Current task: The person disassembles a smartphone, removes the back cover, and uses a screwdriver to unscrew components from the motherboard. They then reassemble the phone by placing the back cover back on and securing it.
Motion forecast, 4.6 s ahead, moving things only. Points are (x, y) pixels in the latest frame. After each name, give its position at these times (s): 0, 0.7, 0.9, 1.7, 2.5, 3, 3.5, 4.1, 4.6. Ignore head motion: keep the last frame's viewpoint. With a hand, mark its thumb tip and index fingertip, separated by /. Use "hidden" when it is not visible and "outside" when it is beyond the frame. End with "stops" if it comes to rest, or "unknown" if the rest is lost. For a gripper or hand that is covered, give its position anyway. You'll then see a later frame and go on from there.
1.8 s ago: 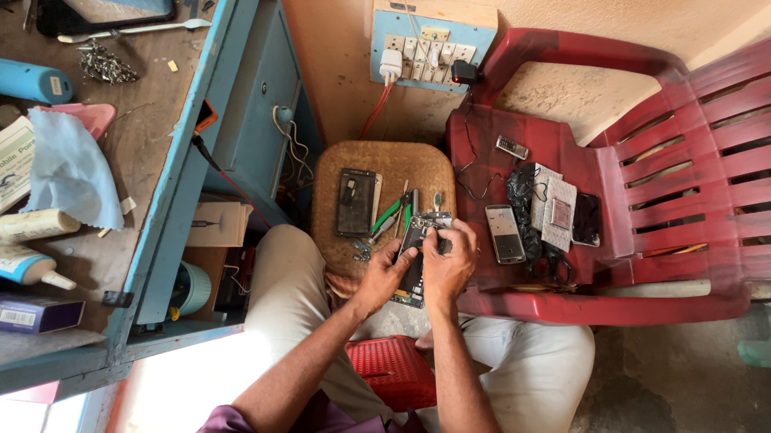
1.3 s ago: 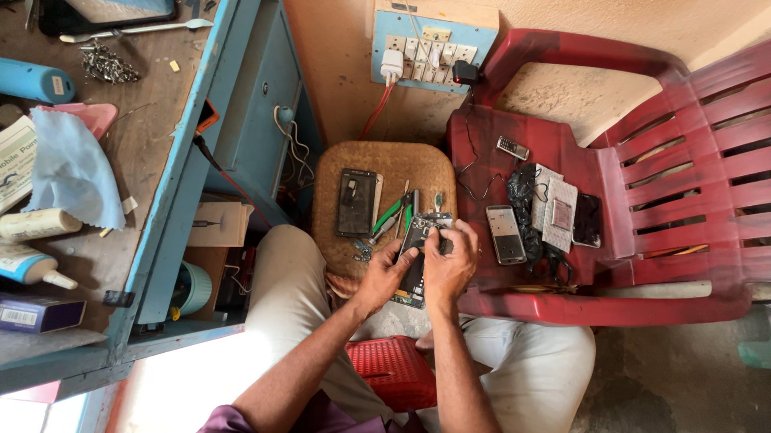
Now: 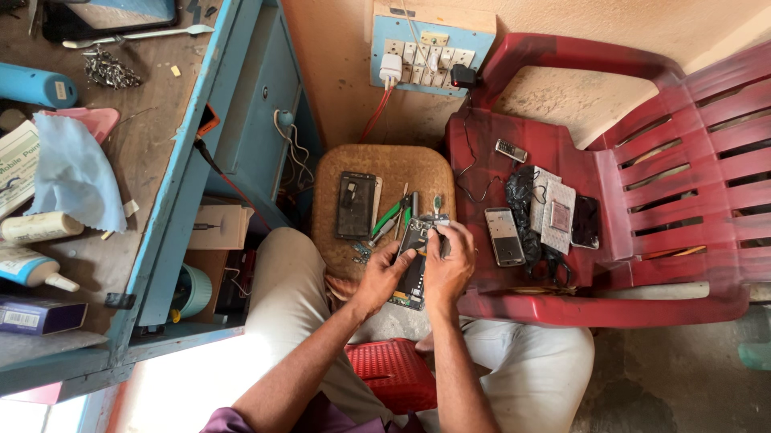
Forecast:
opened smartphone body with exposed circuit board: (416, 263) (410, 255) (402, 250) (404, 247) (402, 252) (406, 253) (399, 257) (399, 257) (392, 256)
silver-white phone cover plate with cutout: hidden (438, 258) (450, 238) (405, 245) (402, 248) (404, 249) (400, 255) (400, 254) (392, 253)
left hand: (412, 253)/(417, 254) (404, 245)/(412, 243) (396, 239)/(403, 235) (381, 231)/(395, 225) (392, 235)/(399, 229) (396, 238)/(400, 230) (392, 239)/(398, 232) (391, 236)/(399, 233) (377, 231)/(402, 234)
right hand: (432, 231)/(440, 227) (444, 236)/(440, 230) (466, 237)/(464, 228) (425, 237)/(427, 229) (422, 238)/(425, 231) (423, 239)/(432, 230) (419, 242)/(420, 232) (418, 243)/(420, 233) (405, 248)/(416, 238)

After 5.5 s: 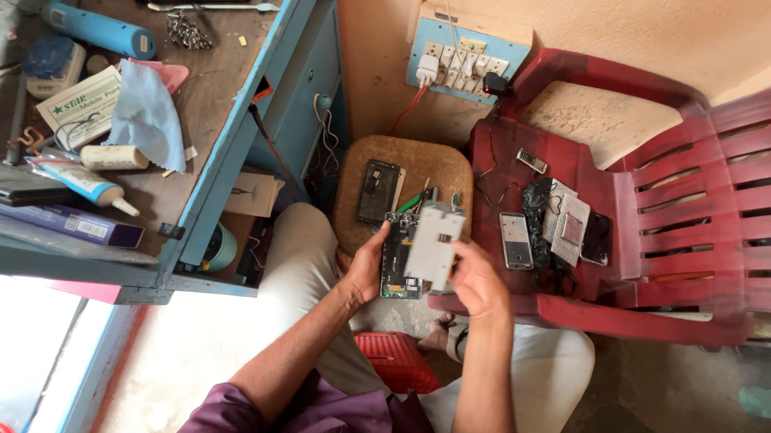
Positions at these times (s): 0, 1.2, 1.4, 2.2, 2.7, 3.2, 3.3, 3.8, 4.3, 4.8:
opened smartphone body with exposed circuit board: (401, 255) (410, 282) (411, 284) (408, 257) stops
silver-white phone cover plate with cutout: (434, 247) (418, 271) (419, 273) (420, 286) (431, 279) (446, 257) (452, 254) (429, 265) (408, 256) (409, 256)
left hand: (386, 222)/(417, 232) (405, 246)/(427, 248) (405, 245)/(426, 249) (393, 230)/(415, 237) (391, 225)/(415, 232) (404, 249)/(419, 231) (403, 251)/(416, 232) (390, 226)/(416, 232) (388, 222)/(416, 229) (398, 233)/(417, 238)
right hand: (458, 244)/(450, 236) (427, 237)/(436, 238) (428, 237)/(436, 238) (420, 253)/(419, 249) (439, 245)/(434, 239) (461, 243)/(461, 227) (465, 244)/(465, 227) (442, 254)/(444, 240) (422, 247)/(426, 234) (421, 246)/(431, 232)

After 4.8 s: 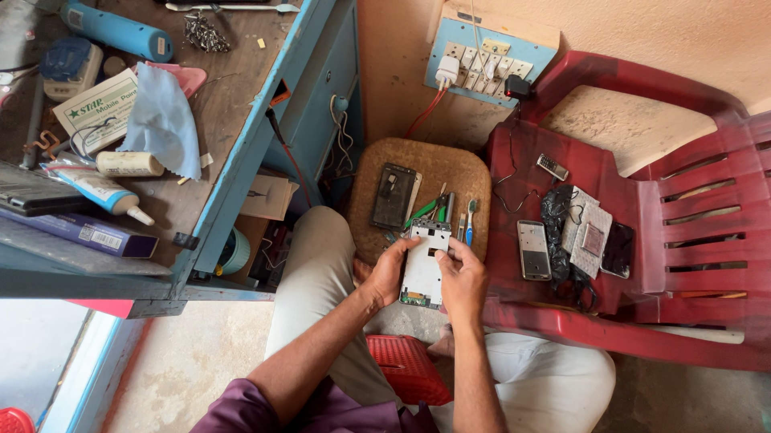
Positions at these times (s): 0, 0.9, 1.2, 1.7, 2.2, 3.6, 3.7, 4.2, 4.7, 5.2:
opened smartphone body with exposed circuit board: (424, 265) (424, 263) (423, 262) (419, 266) (418, 266) (418, 288) (419, 289) (429, 258) (438, 243) (431, 231)
silver-white phone cover plate with cutout: (425, 263) (424, 262) (423, 260) (419, 263) (418, 264) (419, 287) (420, 288) (430, 257) (439, 240) (433, 228)
left hand: (415, 239)/(434, 245) (417, 240)/(428, 237) (416, 238)/(428, 236) (411, 224)/(422, 234) (411, 225)/(421, 236) (427, 242)/(429, 259) (428, 243)/(429, 259) (425, 240)/(423, 254) (432, 251)/(436, 247) (429, 243)/(433, 247)
right hand: (438, 253)/(449, 238) (447, 255)/(452, 243) (438, 261)/(442, 254) (433, 264)/(433, 263) (435, 263)/(435, 262) (448, 252)/(442, 255) (447, 253)/(443, 254) (450, 258)/(445, 256) (451, 252)/(452, 247) (439, 258)/(442, 252)

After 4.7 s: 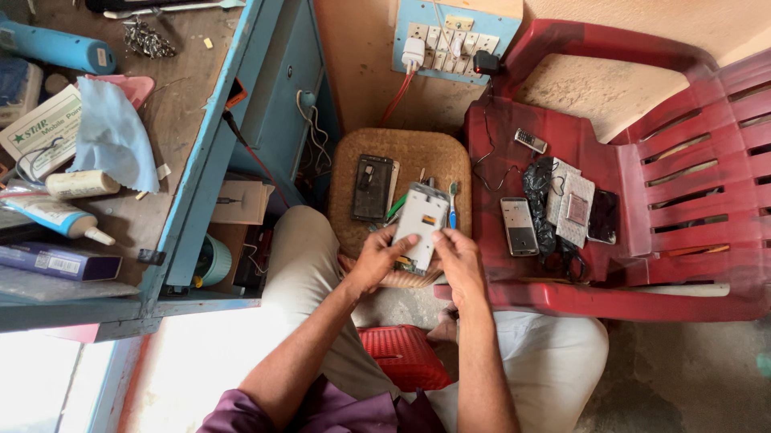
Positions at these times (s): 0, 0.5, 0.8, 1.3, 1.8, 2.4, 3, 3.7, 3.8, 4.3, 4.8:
opened smartphone body with exposed circuit board: (419, 229) (412, 217) (410, 213) (407, 208) (409, 209) (419, 212) (402, 249) (413, 271) (414, 271) (409, 264) (414, 270)
silver-white phone cover plate with cutout: (420, 226) (413, 215) (411, 210) (407, 205) (409, 206) (420, 211) (402, 248) (413, 270) (414, 270) (409, 262) (414, 269)
left hand: (413, 238)/(418, 233) (409, 230)/(414, 233) (408, 227)/(413, 234) (402, 224)/(408, 236) (404, 224)/(411, 235) (404, 229)/(411, 239) (391, 220)/(393, 230) (405, 231)/(408, 239) (407, 231)/(410, 238) (401, 223)/(407, 230) (416, 238)/(421, 240)
right hand: (434, 237)/(435, 232) (422, 244)/(425, 238) (419, 246)/(418, 243) (430, 241)/(421, 243) (425, 247)/(422, 243) (433, 240)/(430, 239) (423, 247)/(420, 243) (431, 236)/(429, 235) (432, 236)/(430, 234) (425, 243)/(423, 239) (436, 233)/(434, 234)

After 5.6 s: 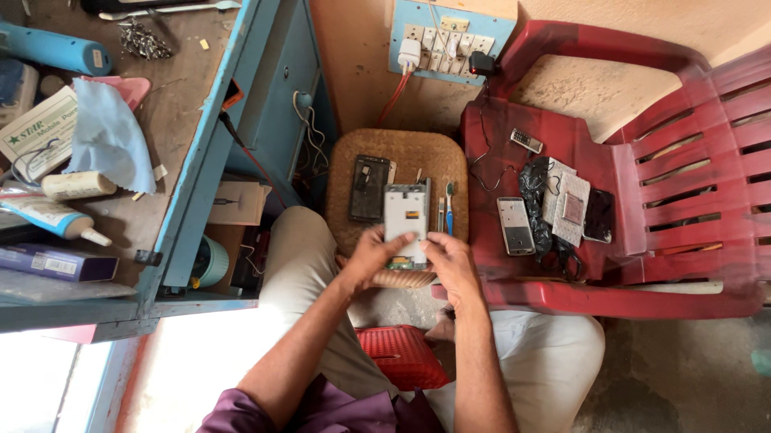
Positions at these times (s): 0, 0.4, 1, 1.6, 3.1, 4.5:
opened smartphone body with exposed circuit board: (406, 226) (397, 218) (392, 213) (389, 213) (418, 234) (436, 218)
silver-white phone cover plate with cutout: (406, 225) (397, 216) (392, 211) (389, 211) (418, 234) (436, 217)
left hand: (405, 231)/(409, 230) (402, 227)/(407, 227) (403, 227)/(407, 232) (405, 235)/(409, 239) (376, 224)/(383, 232) (376, 179)/(380, 177)
right hand: (421, 245)/(421, 238) (417, 246)/(415, 242) (420, 243)/(414, 245) (415, 244)/(412, 248) (450, 245)/(443, 244) (445, 243)/(444, 239)

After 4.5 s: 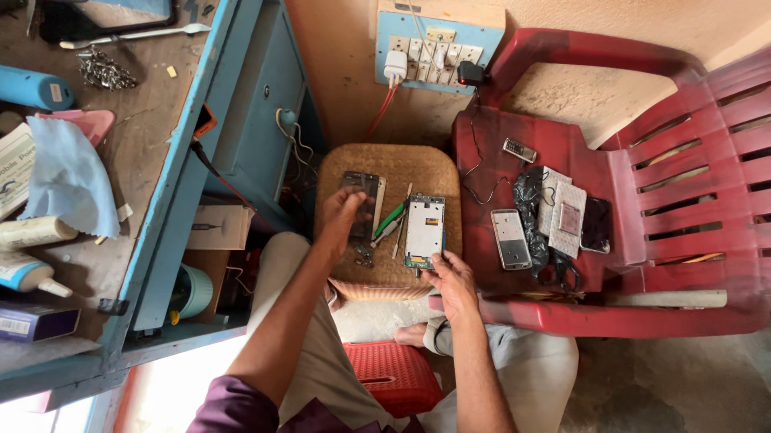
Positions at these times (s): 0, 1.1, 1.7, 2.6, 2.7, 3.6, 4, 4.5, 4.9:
black touchscreen smartphone: (596, 225) (596, 225) (596, 225) (596, 225) (596, 225) (574, 228) (600, 221) (517, 218) (389, 270)
small dark phone cover strip: hidden hidden hidden (388, 235) (407, 234) (406, 245) (420, 239) (412, 242) (404, 244)
left hand: (361, 194)/(365, 192) (364, 212)/(372, 198) (369, 207)/(369, 207) (390, 238)/(391, 230) (393, 242)/(396, 233) (389, 260)/(390, 253) (407, 254)/(405, 247) (403, 260)/(402, 242) (397, 291)/(408, 264)
right hand: (434, 257)/(434, 251) (423, 254)/(429, 247) (419, 255)/(433, 237) (484, 254)/(494, 237) (517, 261)/(524, 241) (560, 244)/(584, 249) (590, 230)/(598, 240) (514, 258)/(510, 266) (388, 317)/(402, 294)

